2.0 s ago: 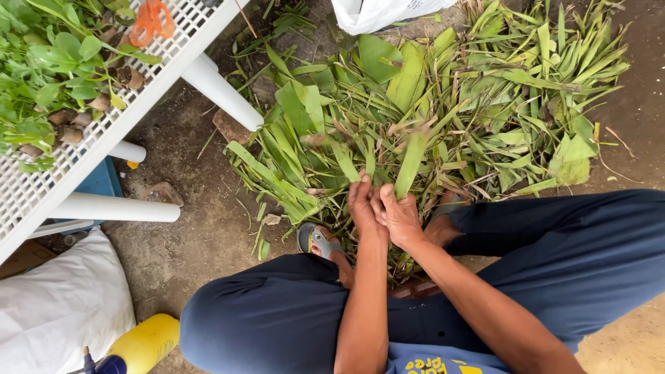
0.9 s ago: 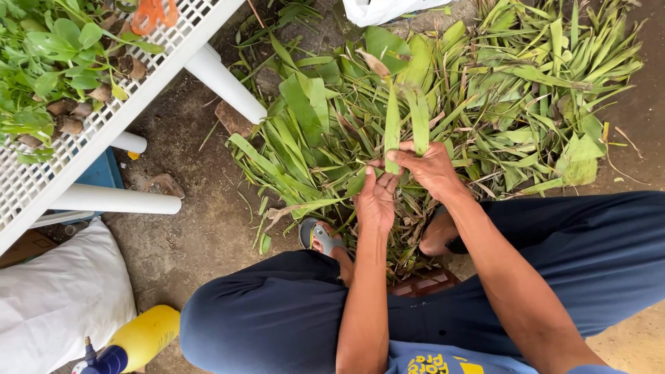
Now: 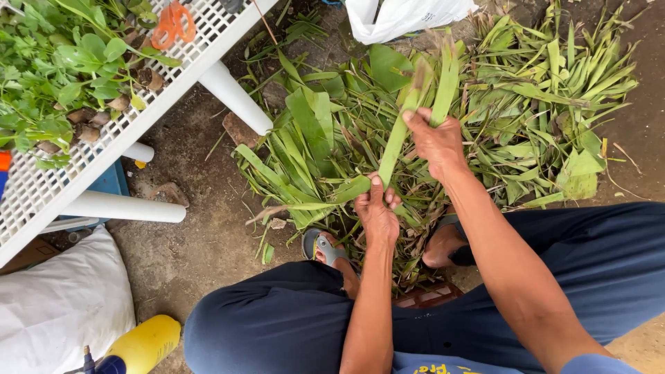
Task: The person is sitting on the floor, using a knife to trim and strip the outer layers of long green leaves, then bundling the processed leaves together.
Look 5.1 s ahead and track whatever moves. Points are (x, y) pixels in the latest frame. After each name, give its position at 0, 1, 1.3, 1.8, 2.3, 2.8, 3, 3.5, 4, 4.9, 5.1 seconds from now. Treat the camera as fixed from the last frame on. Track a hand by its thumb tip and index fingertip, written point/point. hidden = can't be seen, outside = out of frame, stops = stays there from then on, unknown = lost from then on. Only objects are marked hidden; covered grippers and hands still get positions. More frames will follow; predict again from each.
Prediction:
bundle of green leaf strips: (445, 91) (431, 127) (421, 144) (400, 143) (421, 135) (412, 131) (411, 122) (482, 67) (480, 81) (415, 160) (425, 145)
narrow split green leaf piece: (382, 168) (347, 185) (351, 170) (379, 164) (391, 169) (381, 163) (382, 164) (397, 169) (407, 177) (385, 182) (391, 178)
left hand: (379, 178)/(381, 170) (371, 181)/(381, 174) (375, 186)/(387, 185) (387, 188)/(377, 169) (379, 180)/(378, 179) (382, 173)/(378, 178) (383, 174)/(380, 181) (379, 175)/(378, 186) (387, 183)/(388, 191) (373, 185)/(374, 196) (378, 182)/(379, 193)
right hand: (403, 120)/(404, 120) (411, 140)/(420, 141) (406, 161)/(398, 170) (382, 176)/(379, 173) (397, 162)/(397, 163) (386, 166)/(387, 154) (382, 155)/(383, 144) (430, 88)/(438, 81) (439, 99)/(445, 100) (395, 175)/(395, 181) (401, 168)/(405, 171)

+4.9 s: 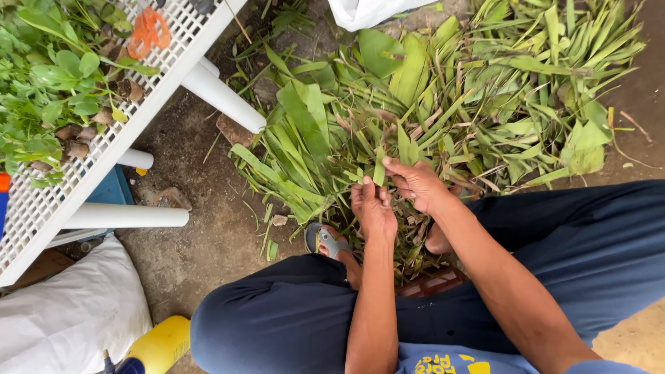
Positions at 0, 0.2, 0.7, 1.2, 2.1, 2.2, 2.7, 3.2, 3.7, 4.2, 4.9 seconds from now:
bundle of green leaf strips: (407, 145) (417, 130) (446, 115) (434, 125) (445, 109) (446, 109) (424, 139) (479, 94) (431, 119) (529, 114) (405, 132)
narrow split green leaf piece: (378, 170) (384, 166) (362, 172) (360, 168) hidden hidden hidden hidden hidden hidden hidden
broad green leaf piece with brown tip: hidden hidden hidden hidden hidden hidden (385, 171) (367, 158) (360, 157) stops
left hand: (367, 174)/(368, 185) (371, 171)/(373, 183) (385, 177)/(375, 157) (385, 181)/(379, 160) (413, 185)/(413, 174) (388, 180)/(394, 176) (384, 170)/(390, 173) (358, 173)/(356, 166) (361, 178)/(349, 164) (361, 186)/(332, 162) (359, 180)/(349, 172)
right hand: (387, 163)/(389, 168) (394, 155)/(398, 158) (424, 140)/(425, 133) (412, 144)/(405, 145) (419, 145)/(419, 142) (419, 146)/(418, 144) (414, 183)/(404, 182) (455, 123)/(421, 127) (403, 156)/(395, 163) (471, 129)/(473, 129) (381, 172)/(382, 164)

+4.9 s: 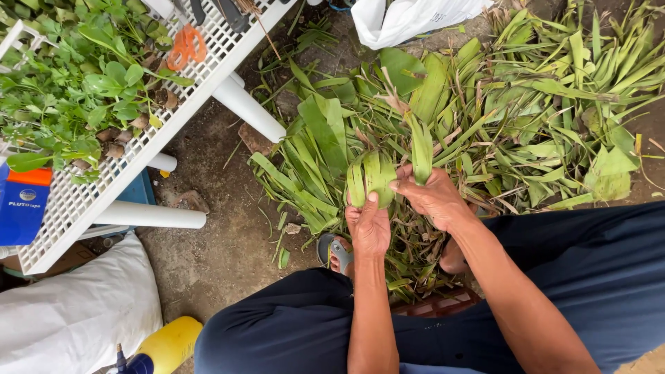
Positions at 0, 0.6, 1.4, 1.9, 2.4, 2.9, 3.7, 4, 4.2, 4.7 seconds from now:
bundle of green leaf strips: (421, 151) (420, 149) (476, 82) (442, 127) (436, 128) (427, 130) (418, 139) (432, 138) (439, 138) (442, 130)
broad green leaf piece with brown tip: (374, 177) (374, 182) (407, 166) (381, 160) (387, 161) (384, 160) (375, 172) (370, 169) (359, 171) (370, 168)
left hand: (373, 195)/(364, 187) (373, 198)/(362, 178) (392, 199)/(388, 182) (377, 190)/(372, 173) (379, 189)/(368, 170) (377, 185)/(367, 171) (368, 188)/(360, 177) (363, 186)/(353, 174) (359, 181)/(351, 166) (383, 189)/(378, 175)
right hand: (395, 188)/(397, 180) (393, 180)/(392, 172) (432, 118)/(436, 109) (420, 153)/(415, 159) (402, 175)/(401, 163) (393, 178)/(394, 162) (393, 181)/(396, 175) (401, 179)/(401, 167) (403, 176)/(406, 166) (408, 160)/(408, 152)

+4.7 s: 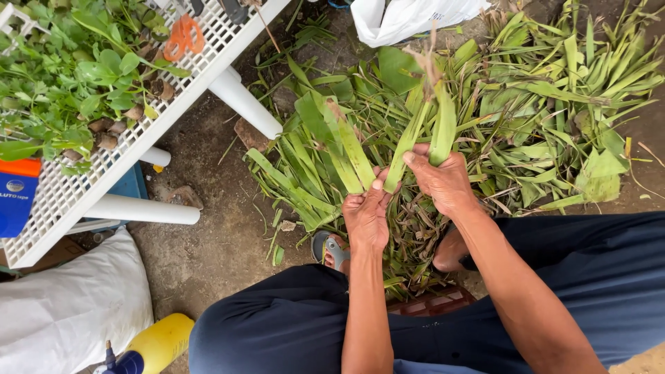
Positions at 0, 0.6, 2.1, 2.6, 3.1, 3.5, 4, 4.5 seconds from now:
bundle of green leaf strips: (443, 127) (432, 132) (615, 99) (423, 136) (424, 129) (466, 108) (427, 130) (416, 131)
broad green leaf piece with brown tip: (369, 164) (366, 165) (362, 166) (365, 169) (367, 165) (349, 166) (372, 165) (371, 171)
left hand: (381, 185)/(377, 172) (379, 188)/(369, 179) (379, 183)/(364, 202) (382, 184)/(375, 193) (363, 184)/(371, 177) (357, 183)/(371, 173) (393, 180)/(382, 175) (389, 177)/(393, 177)
right hand: (407, 157)/(408, 149) (405, 160)/(399, 159) outside (402, 162)/(400, 167) (390, 159)/(393, 156) (422, 123)/(424, 123) (395, 152)/(398, 163) (396, 144)/(389, 156)

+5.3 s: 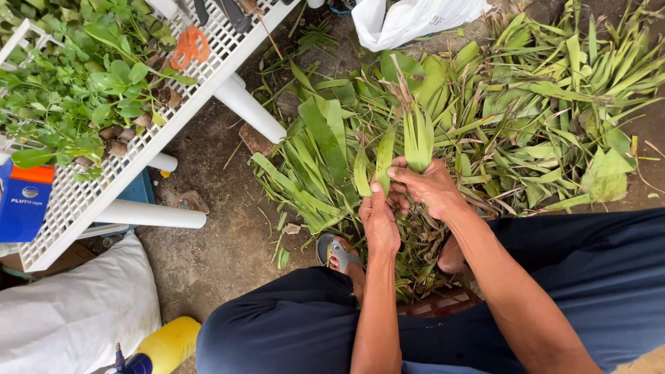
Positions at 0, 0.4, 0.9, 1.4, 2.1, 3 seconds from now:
bundle of green leaf strips: (418, 137) (428, 128) (424, 134) (424, 130) (480, 83) (447, 97)
broad green leaf piece with brown tip: (376, 166) (386, 163) (367, 175) (374, 171) (394, 166) (397, 147)
left hand: (374, 187)/(383, 169) (393, 187)/(403, 177) (373, 188)/(373, 170) (371, 189)/(376, 173) (377, 192)/(391, 175) (390, 172)/(407, 161)
right hand: (386, 175)/(385, 169) (404, 170)/(403, 159) (400, 171)/(399, 165) (400, 163)/(396, 158) (432, 115)/(435, 106) (411, 144)/(414, 135)

